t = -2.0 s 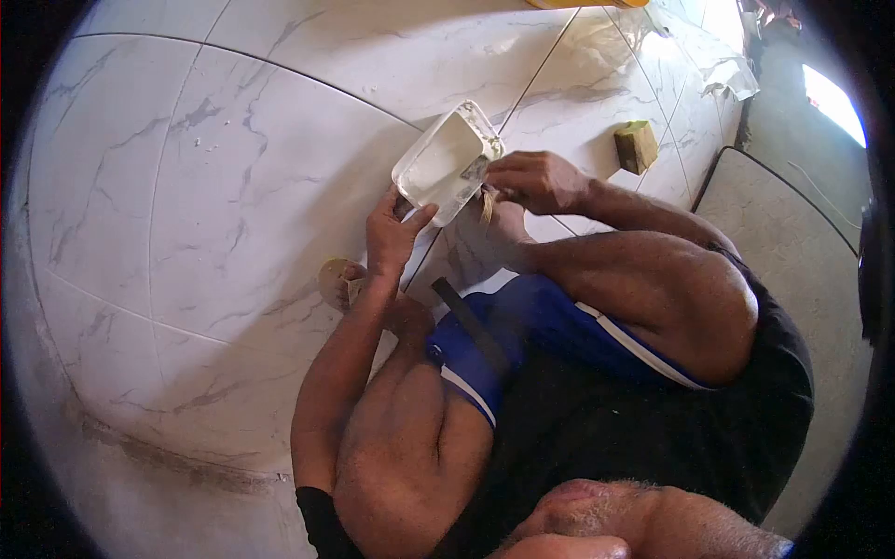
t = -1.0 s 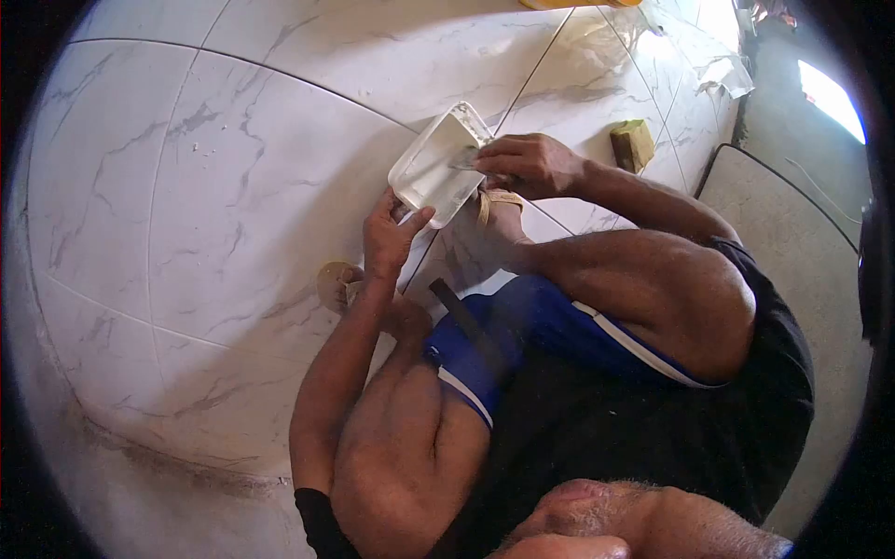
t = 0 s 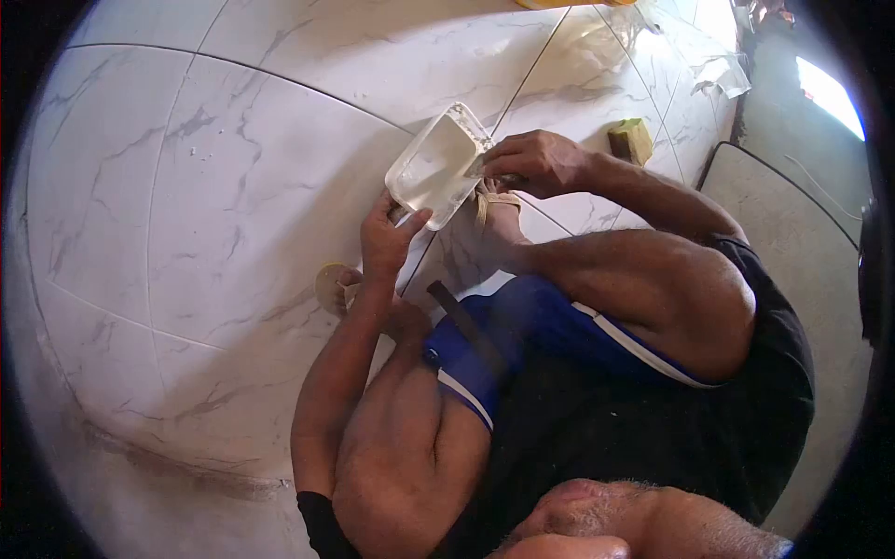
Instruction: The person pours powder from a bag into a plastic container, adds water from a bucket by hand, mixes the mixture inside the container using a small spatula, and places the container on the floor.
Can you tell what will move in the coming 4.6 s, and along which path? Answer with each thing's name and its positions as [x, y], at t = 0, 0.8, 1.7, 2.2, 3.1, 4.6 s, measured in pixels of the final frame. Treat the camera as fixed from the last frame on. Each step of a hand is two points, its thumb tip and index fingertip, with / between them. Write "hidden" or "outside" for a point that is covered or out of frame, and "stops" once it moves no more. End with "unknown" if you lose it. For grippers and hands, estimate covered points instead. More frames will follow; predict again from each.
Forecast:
white rectangular plastic container: [439, 165] [436, 165] [432, 170] [436, 175] [440, 175] [449, 184]
small metal spatula: [480, 169] [469, 136] [459, 151] [466, 160] [473, 140] [480, 175]
right hand: [502, 193]/[487, 175] [495, 164]/[481, 141] [489, 178]/[476, 161] [502, 186]/[483, 174] [506, 156]/[498, 154] [511, 197]/[507, 192]

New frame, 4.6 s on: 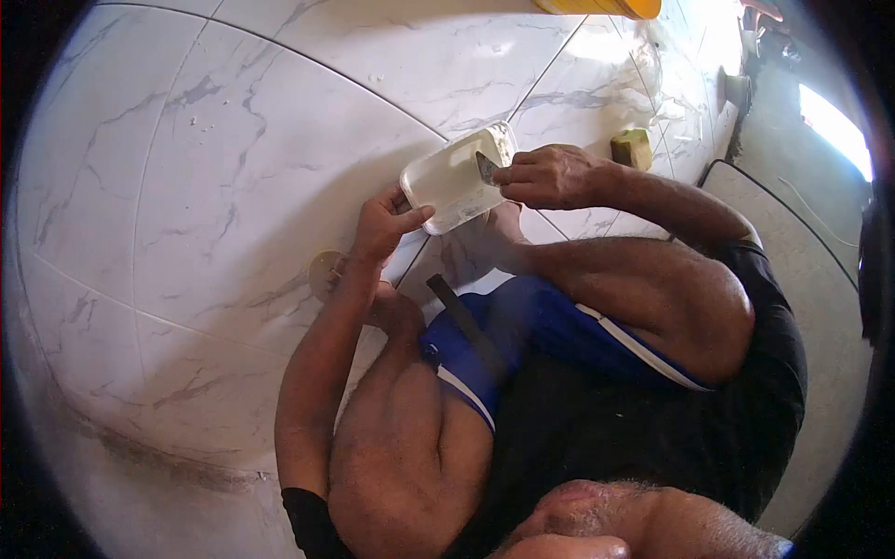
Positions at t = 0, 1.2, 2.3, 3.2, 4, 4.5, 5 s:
small metal spatula: [492, 170] [494, 151] [494, 177] [496, 158] [496, 189] [495, 184] [494, 179]
right hand: [521, 195]/[519, 190] [524, 183]/[521, 175] [516, 196]/[515, 187] [516, 190]/[509, 168] [517, 207]/[512, 186] [514, 198]/[509, 178] [510, 201]/[505, 187]

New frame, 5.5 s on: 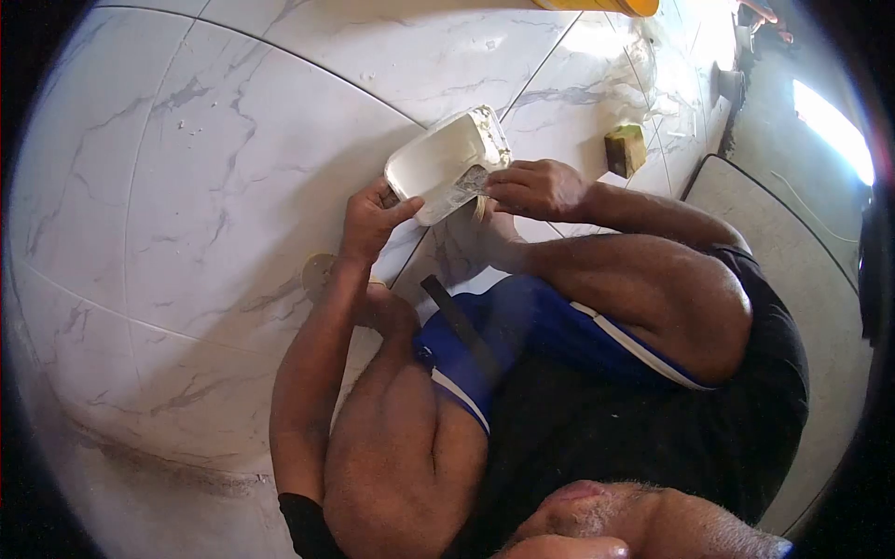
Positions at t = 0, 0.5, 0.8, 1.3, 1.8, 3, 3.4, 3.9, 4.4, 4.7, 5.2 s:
small metal spatula: [481, 182] [487, 187] [475, 158] [483, 181] [482, 173] [479, 175] [479, 166] [478, 137] [485, 164] [485, 173] [483, 150]
right hand: [503, 210]/[496, 194] [507, 203]/[500, 186] [500, 186]/[488, 172] [506, 199]/[497, 185] [504, 198]/[499, 183] [505, 196]/[498, 186] [499, 183]/[496, 174] [500, 165]/[490, 149] [501, 184]/[495, 170] [500, 188]/[492, 175] [516, 170]/[505, 166]

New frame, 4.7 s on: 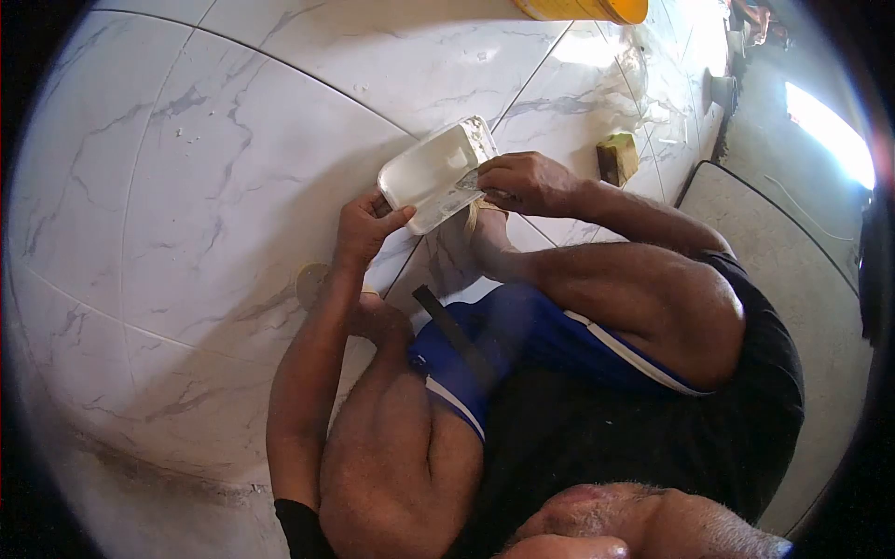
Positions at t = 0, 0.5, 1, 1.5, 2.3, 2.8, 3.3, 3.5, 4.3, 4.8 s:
small metal spatula: [477, 183] [475, 160] [471, 149] [481, 143] [452, 149] [429, 166] [432, 167] [421, 172] [424, 182] [438, 160]
right hand: [492, 198]/[484, 185] [508, 180]/[496, 176] [503, 165]/[493, 163] [510, 170]/[504, 170] [484, 165]/[468, 161] [464, 183]/[451, 176] [472, 191]/[455, 180] [462, 195]/[445, 185] [458, 213]/[438, 199] [465, 193]/[445, 170]

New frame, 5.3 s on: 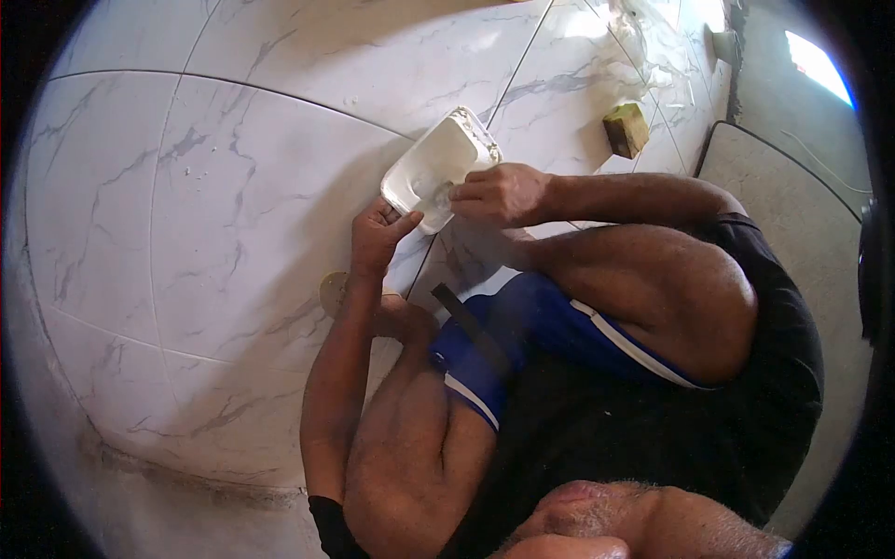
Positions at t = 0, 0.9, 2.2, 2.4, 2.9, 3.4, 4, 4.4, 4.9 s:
white rectangular plastic container: [439, 169] [439, 171] [437, 170] [437, 171] [434, 172] [431, 171] [345, 146] [320, 143] [253, 151]
small metal spatula: [446, 196] [459, 188] [460, 162] [470, 177] [470, 166] [472, 137] [391, 135] [382, 86] [297, 84]
left hand: [419, 216]/[409, 197] [420, 214]/[409, 195] [421, 214]/[408, 192] [421, 216]/[409, 192] [420, 215]/[410, 194] [413, 214]/[407, 194] [342, 199]/[327, 183] [316, 207]/[300, 190] [251, 226]/[246, 195]
right hand: [476, 215]/[461, 203] [486, 203]/[475, 195] [490, 185]/[475, 174] [495, 194]/[483, 186] [494, 183]/[487, 172] [489, 151]/[477, 134] [429, 160]/[411, 140] [412, 76]/[398, 64] [340, 98]/[318, 60]

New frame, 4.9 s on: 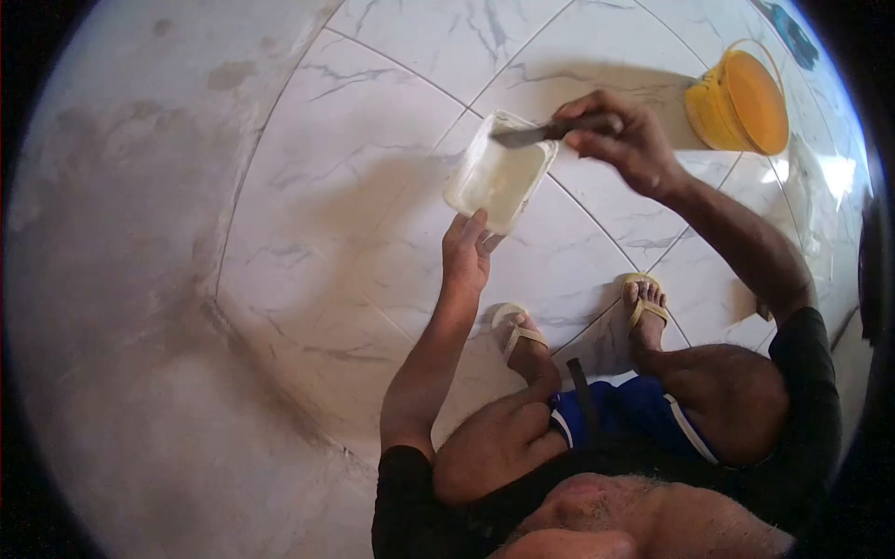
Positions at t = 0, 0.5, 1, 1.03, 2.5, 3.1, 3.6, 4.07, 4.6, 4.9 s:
white rectangular plastic container: [501, 172] [463, 181] [336, 118] [330, 115] [304, 57] [310, 52] stops
small metal spatula: [548, 133] [574, 121] [633, 145] [634, 153] [790, 199] [794, 199] [792, 195] [788, 176] [791, 187] [793, 194]
left hand: [478, 213]/[482, 197] [439, 228]/[454, 209] [327, 148]/[337, 142] [321, 144]/[331, 138] [303, 62]/[308, 74] [313, 55]/[315, 68] stops
right hand: [565, 148]/[560, 127] [610, 105]/[592, 94] [673, 135]/[663, 129] [675, 145]/[668, 138] [827, 194]/[813, 189] [826, 191]/[812, 192] [825, 188]/[811, 186] [824, 171]/[809, 167] [823, 180]/[810, 182] [824, 182]/[814, 189]

